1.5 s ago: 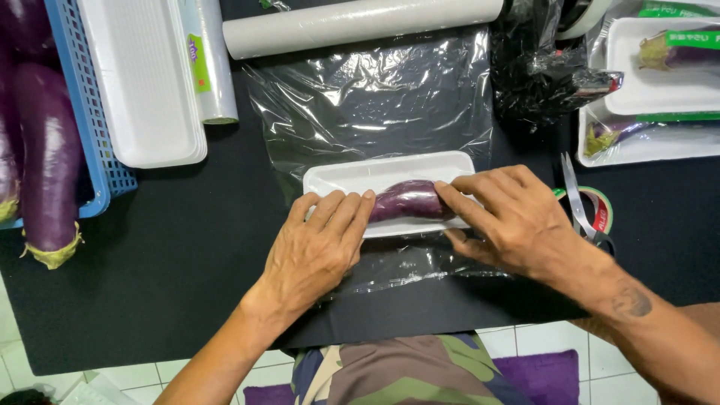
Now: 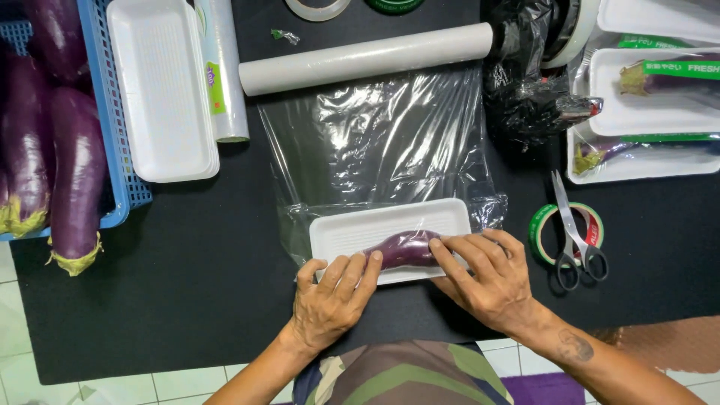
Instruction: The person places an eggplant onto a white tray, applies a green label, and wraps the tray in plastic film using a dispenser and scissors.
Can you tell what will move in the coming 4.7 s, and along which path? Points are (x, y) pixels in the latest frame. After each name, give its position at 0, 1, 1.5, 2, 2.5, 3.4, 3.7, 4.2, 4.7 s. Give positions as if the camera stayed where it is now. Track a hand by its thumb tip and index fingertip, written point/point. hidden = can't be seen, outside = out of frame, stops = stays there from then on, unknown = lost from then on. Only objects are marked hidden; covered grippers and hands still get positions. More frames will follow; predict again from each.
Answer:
white foam tray with small eggplant: (390, 242) (402, 261) stops
clear plastic film sheet: (382, 169) (397, 172) (392, 178) (393, 175) (393, 175) (390, 186) stops
black-handled scissors: (574, 236) (572, 239) (583, 224) (568, 222) (577, 222) (563, 223) (564, 225) (552, 220) (540, 218)
left hand: (366, 264)/(378, 256) (363, 73)/(367, 39) (430, 101)/(453, 78) (395, 89)/(420, 35) (396, 64)/(404, 28) (433, 91)/(455, 74) (388, 83)/(411, 43) (386, 75)/(401, 39) (387, 76)/(403, 40)
right hand: (426, 272)/(434, 243) (571, 279)/(593, 245) (591, 246)/(564, 227) (583, 240)/(553, 235) (588, 235)/(557, 246) (581, 239)/(543, 244) (579, 240)/(551, 247) (565, 234)/(532, 236) (555, 237)/(522, 232)

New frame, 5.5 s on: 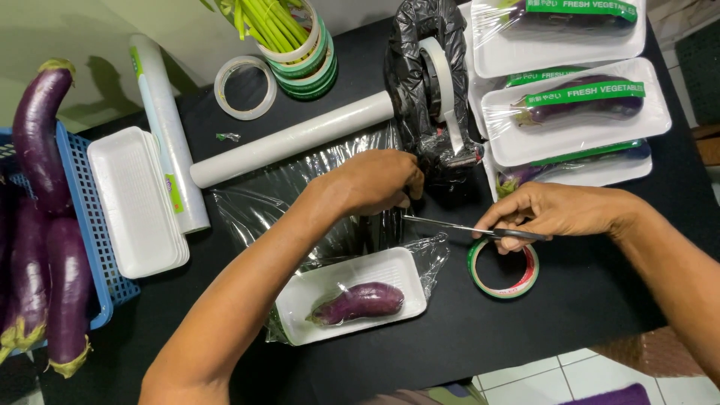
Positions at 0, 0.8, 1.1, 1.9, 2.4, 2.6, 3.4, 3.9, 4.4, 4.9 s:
black-handled scissors: (481, 231) (468, 224) (465, 221) (466, 220) (451, 220) (450, 219) (432, 221) (421, 225) (410, 225) (399, 225)
left hand: (402, 201)/(415, 199) (417, 204)/(417, 205) (412, 202)/(416, 207) (418, 211)/(417, 212) (424, 209)/(421, 209) (421, 204)/(422, 210) (422, 200)/(426, 206) (426, 201)/(424, 203) (429, 192)/(424, 194) (426, 183)/(423, 189)
right hand: (499, 245)/(472, 241) (490, 231)/(470, 229) (492, 232)/(464, 224) (495, 235)/(464, 226) (476, 231)/(452, 227) (475, 224)/(453, 225) (458, 241)/(433, 226) (447, 250)/(424, 231) (434, 248)/(417, 230) (423, 249)/(407, 233)

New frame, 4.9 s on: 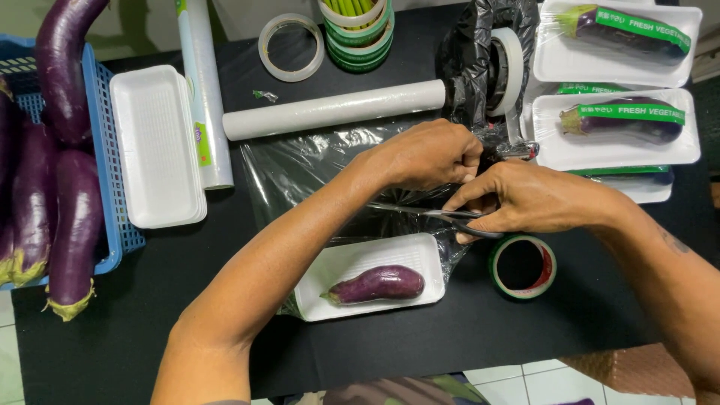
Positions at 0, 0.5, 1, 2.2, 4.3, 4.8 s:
clear plastic film sheet: (371, 223) (371, 223) (371, 224) (370, 231) (382, 254) (380, 256)
black-handled scissors: (436, 213) (433, 213) (426, 215) (401, 222) (348, 245) hidden
left hand: (466, 176)/(463, 181) (471, 174)/(463, 179) (469, 170)/(463, 174) (477, 163)/(469, 165) (473, 166)/(468, 161) (472, 166)/(467, 163)
right hand: (460, 239)/(441, 222) (458, 241)/(437, 221) (447, 239)/(431, 218) (407, 245)/(405, 228) (340, 251)/(349, 216) (355, 244)/(349, 216)

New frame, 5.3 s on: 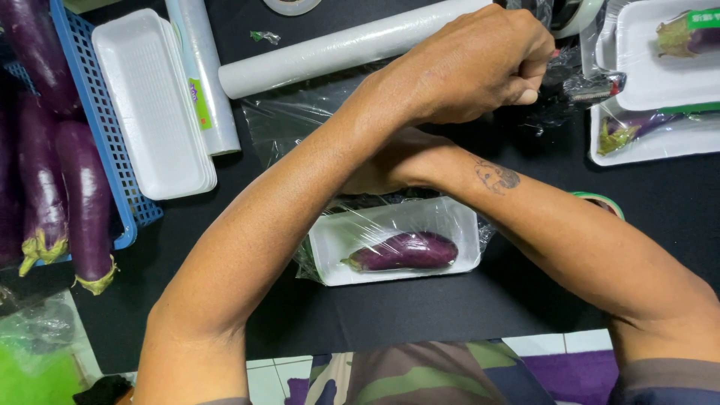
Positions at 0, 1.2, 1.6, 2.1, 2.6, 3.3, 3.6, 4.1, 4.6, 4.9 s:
white roll of plastic film: (356, 47) (356, 47) (371, 52) (357, 34) (368, 43) (364, 48) (348, 36) stops
black-handled scissors: hidden hidden (646, 258) (662, 229) (675, 230) (702, 211) stops
green label tape roll with red core: (594, 211) (594, 211) (594, 211) (594, 211) (594, 211) (645, 223) (655, 216) stops
left hand: (514, 92)/(509, 95) (560, 40)/(543, 37) (339, 68)/(336, 25) (330, 59)/(324, 20) (337, 61)/(338, 29) (330, 82)/(332, 38) (330, 111)/(335, 90) (376, 181)/(386, 164) (396, 217)/(413, 182) (390, 199)/(390, 195)
right hand: (381, 210)/(366, 174) (330, 260)/(314, 241) (604, 295)/(664, 264) (650, 269)/(680, 249) (671, 266)/(696, 260) (603, 248)/(614, 245) (530, 216)/(523, 200) (446, 173)/(450, 180) (467, 176)/(471, 185) (478, 187)/(481, 194)

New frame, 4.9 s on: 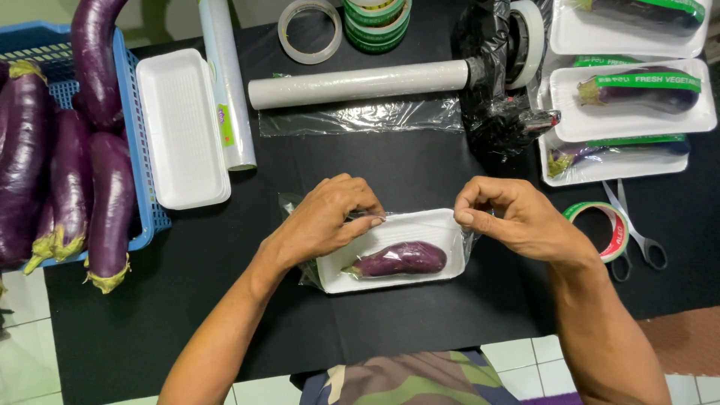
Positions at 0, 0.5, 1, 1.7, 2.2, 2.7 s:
clear plastic film sheet: (391, 231) (396, 229) (400, 294) (385, 296) (381, 290) (382, 288)
left hand: (380, 225)/(380, 222) (331, 233)/(332, 228) (309, 364)/(312, 357) (316, 403)/(309, 387) (288, 220)/(283, 203) (280, 218)/(283, 204)
right hand: (454, 213)/(456, 220) (487, 198)/(490, 205) (515, 328)/(513, 331) (481, 366)/(485, 363) (479, 195)/(483, 199) (471, 188)/(472, 191)

